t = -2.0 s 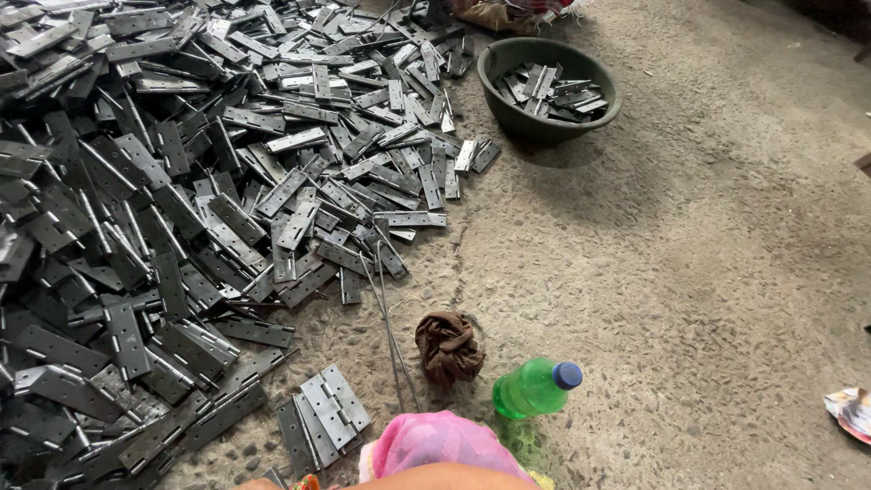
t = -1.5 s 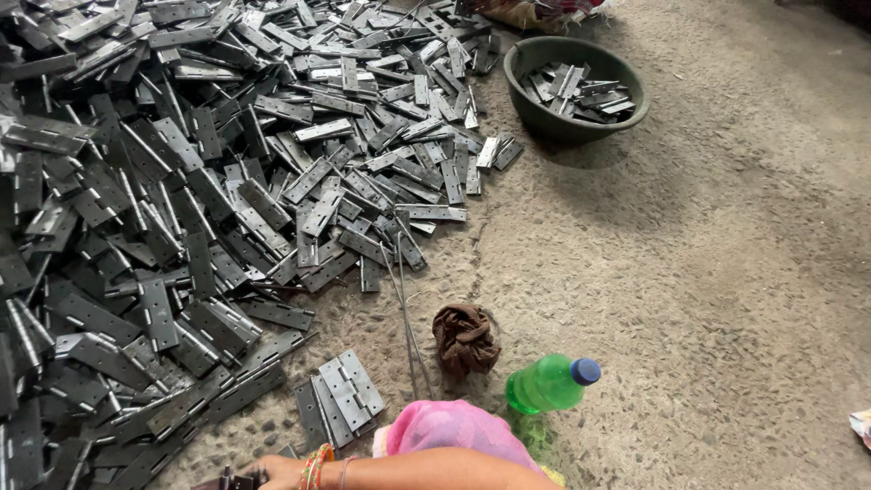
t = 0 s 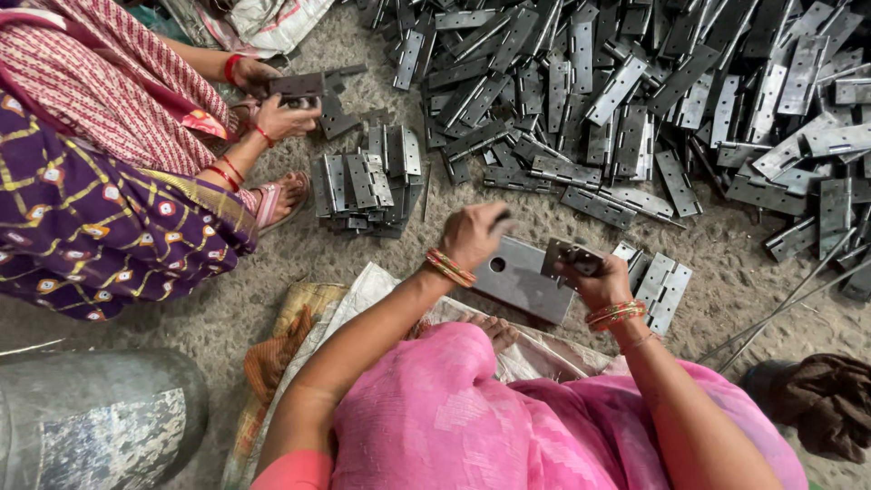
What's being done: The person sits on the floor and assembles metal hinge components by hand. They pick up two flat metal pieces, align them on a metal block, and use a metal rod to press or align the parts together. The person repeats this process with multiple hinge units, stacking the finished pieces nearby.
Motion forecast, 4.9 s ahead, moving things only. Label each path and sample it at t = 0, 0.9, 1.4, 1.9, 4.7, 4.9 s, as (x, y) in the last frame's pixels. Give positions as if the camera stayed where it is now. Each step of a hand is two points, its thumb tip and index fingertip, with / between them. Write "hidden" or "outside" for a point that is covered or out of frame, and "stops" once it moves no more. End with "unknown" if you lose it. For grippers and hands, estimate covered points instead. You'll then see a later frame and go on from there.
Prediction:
metal rod with flared head: (498, 219) (481, 159) (559, 258) (507, 119) hidden (460, 248)
steel butt hinge: (572, 261) (564, 254) (563, 263) (559, 256) (610, 258) (678, 245)
left hand: (514, 225)/(504, 225) (458, 193)/(456, 190) (522, 266)/(526, 249) (479, 204)/(478, 172) unknown
right hand: (557, 270)/(560, 261) (556, 264)/(557, 247) (553, 265)/(554, 250) (554, 263)/(555, 248) (576, 264)/(592, 261) (636, 253)/(661, 241)

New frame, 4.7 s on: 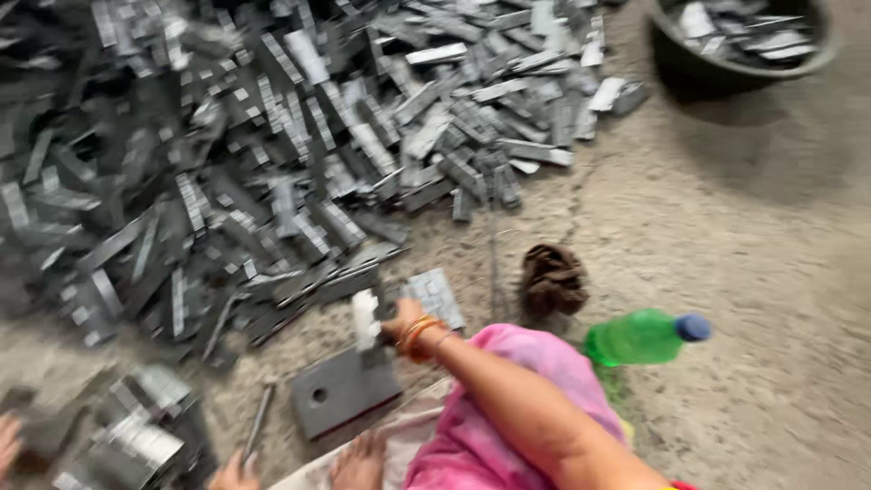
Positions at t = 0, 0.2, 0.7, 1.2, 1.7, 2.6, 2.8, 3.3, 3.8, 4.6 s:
metal rod with flared head: hidden (258, 426) (257, 415) (242, 445) stops
steel butt hinge: (367, 320) (393, 275) (429, 303) stops
steel butt hinge: (343, 286) (343, 286) (343, 286) (343, 286) (343, 286) (344, 302) (339, 305) (370, 319) (427, 298) (445, 279)
right hand: (381, 327)/(391, 313) (406, 284)/(413, 261) (441, 264)/(445, 249) (424, 241)/(416, 232) (433, 230)/(423, 222) (419, 246)/(409, 238) (391, 277)/(388, 268) (381, 305)/(381, 303) (430, 290)/(415, 260) (442, 227)/(434, 217)

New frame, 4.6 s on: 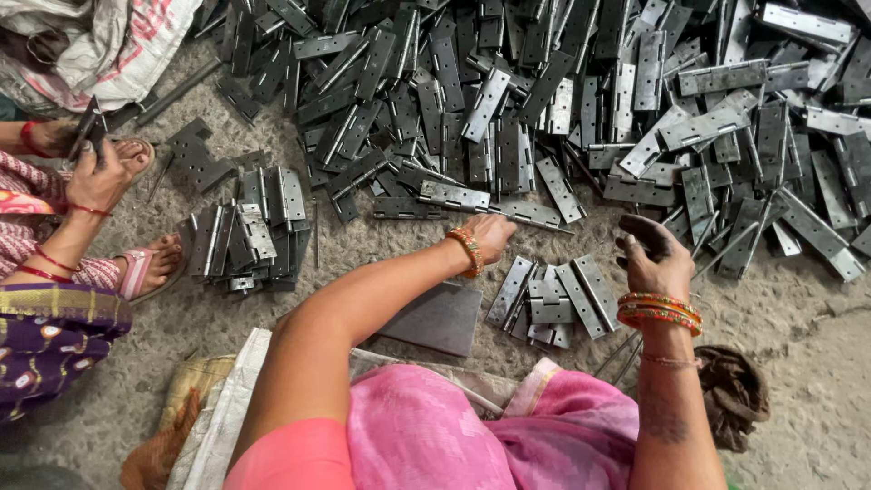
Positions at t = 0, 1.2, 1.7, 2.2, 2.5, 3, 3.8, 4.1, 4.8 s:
metal rod with flared head: (324, 293) (324, 293) (324, 293) (324, 293) (324, 293) (324, 293) (324, 293) (350, 271) (337, 277)
steel butt hinge: (531, 214) (489, 228) (438, 288) (446, 276) (451, 274) (436, 270) (443, 312) (469, 262) (465, 265)
left hand: (498, 235)/(502, 236) (467, 233)/(482, 218) (423, 288)/(434, 265) (429, 293)/(430, 263) (442, 290)/(430, 261) (411, 278)/(414, 269) (442, 283)/(442, 254) (359, 268)/(350, 254) (307, 284)/(310, 277)
right hand: (628, 236)/(627, 219) (577, 224)/(572, 210) (521, 260)/(521, 242) (458, 279)/(473, 269) (460, 262)/(460, 260) (449, 262)/(444, 254) (439, 301)/(433, 289) (463, 253)/(463, 250) (462, 265)/(463, 250)

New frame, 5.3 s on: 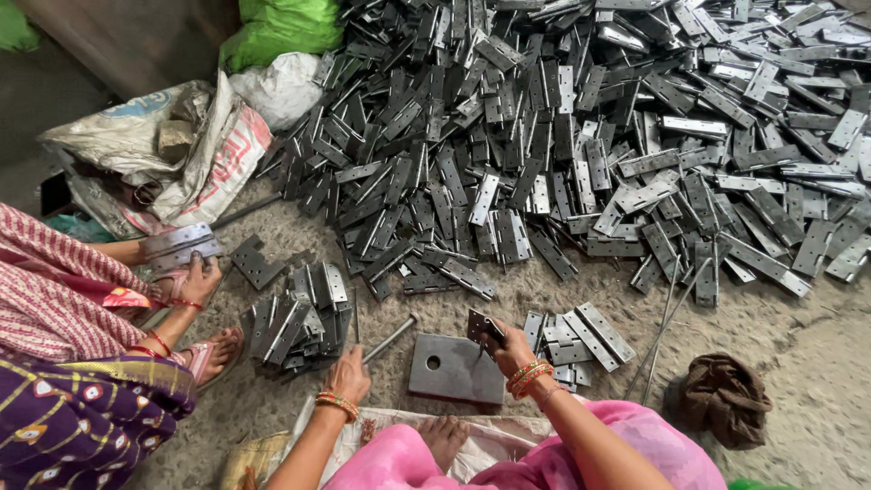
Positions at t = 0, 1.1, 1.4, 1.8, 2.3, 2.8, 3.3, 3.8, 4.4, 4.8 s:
metal rod with flared head: (385, 343) (462, 323) (340, 211) (466, 331) (166, 228) (425, 276) (449, 329) (298, 213) (403, 260) (449, 329)
left hand: (367, 363)/(360, 352) (451, 346)/(448, 331) (365, 286)/(355, 256) (451, 355)/(451, 334) (314, 290)/(305, 262) (418, 303)/(419, 291) (440, 354)/(439, 335) (341, 274)/(334, 248) (396, 299)/(393, 284) (430, 343)/(426, 322)

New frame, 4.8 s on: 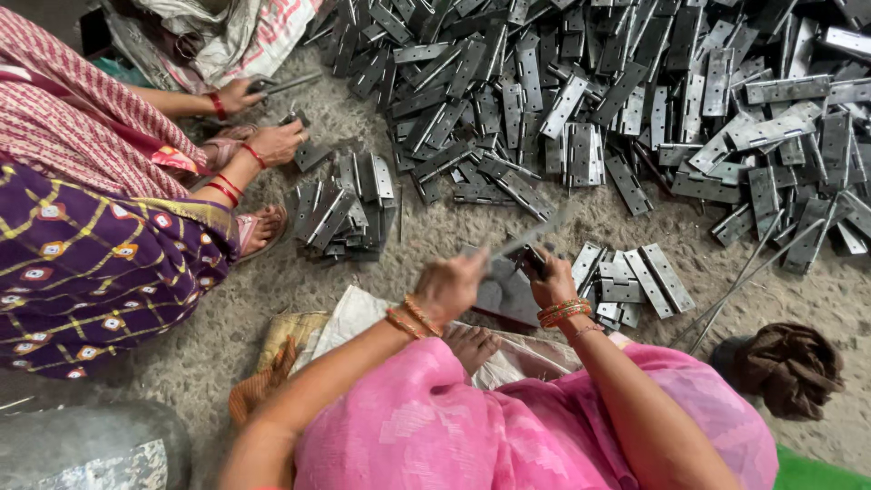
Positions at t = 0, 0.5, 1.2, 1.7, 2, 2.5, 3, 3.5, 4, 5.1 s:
metal rod with flared head: (514, 245) (390, 98) (451, 107) (501, 243) (458, 122) (493, 244) (412, 209) (480, 156) (493, 252) (433, 247)
left hand: (482, 255)/(481, 232) (403, 172)/(391, 142) (428, 187)/(426, 170) (478, 265)/(478, 250) (435, 204)/(437, 184) (473, 262)/(474, 247) (436, 248)/(438, 220) (457, 213)/(455, 190) (474, 276)/(473, 259) (417, 261)/(419, 248)
right hand: (523, 261)/(524, 254) (529, 259)/(528, 254) (527, 262)/(526, 255) (522, 260)/(525, 253) (523, 262)/(523, 256) (519, 263)/(520, 254) (521, 265)/(520, 254) (524, 264)/(524, 260) (521, 267)/(522, 261) (547, 242)/(551, 236)

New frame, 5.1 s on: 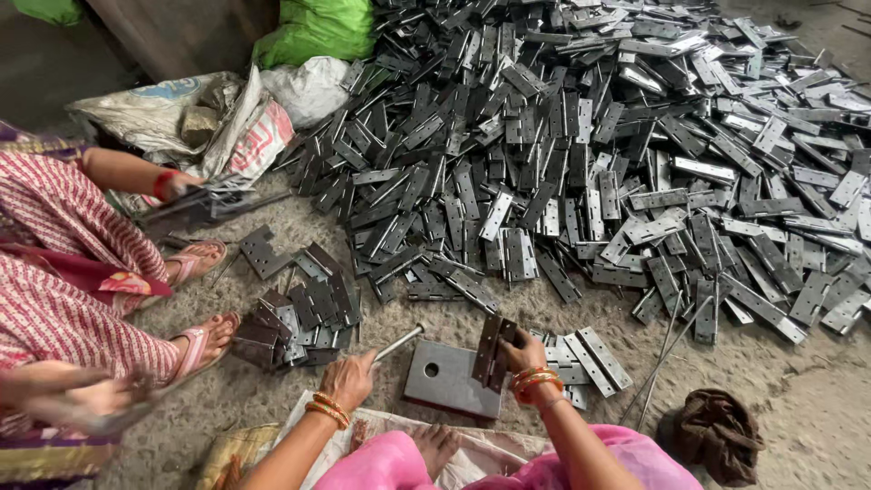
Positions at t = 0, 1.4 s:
steel butt hinge: (495, 351) (547, 364)
left hand: (375, 364)/(377, 350) (443, 316)/(449, 309)
right hand: (498, 337)/(501, 331) (558, 327)/(552, 316)

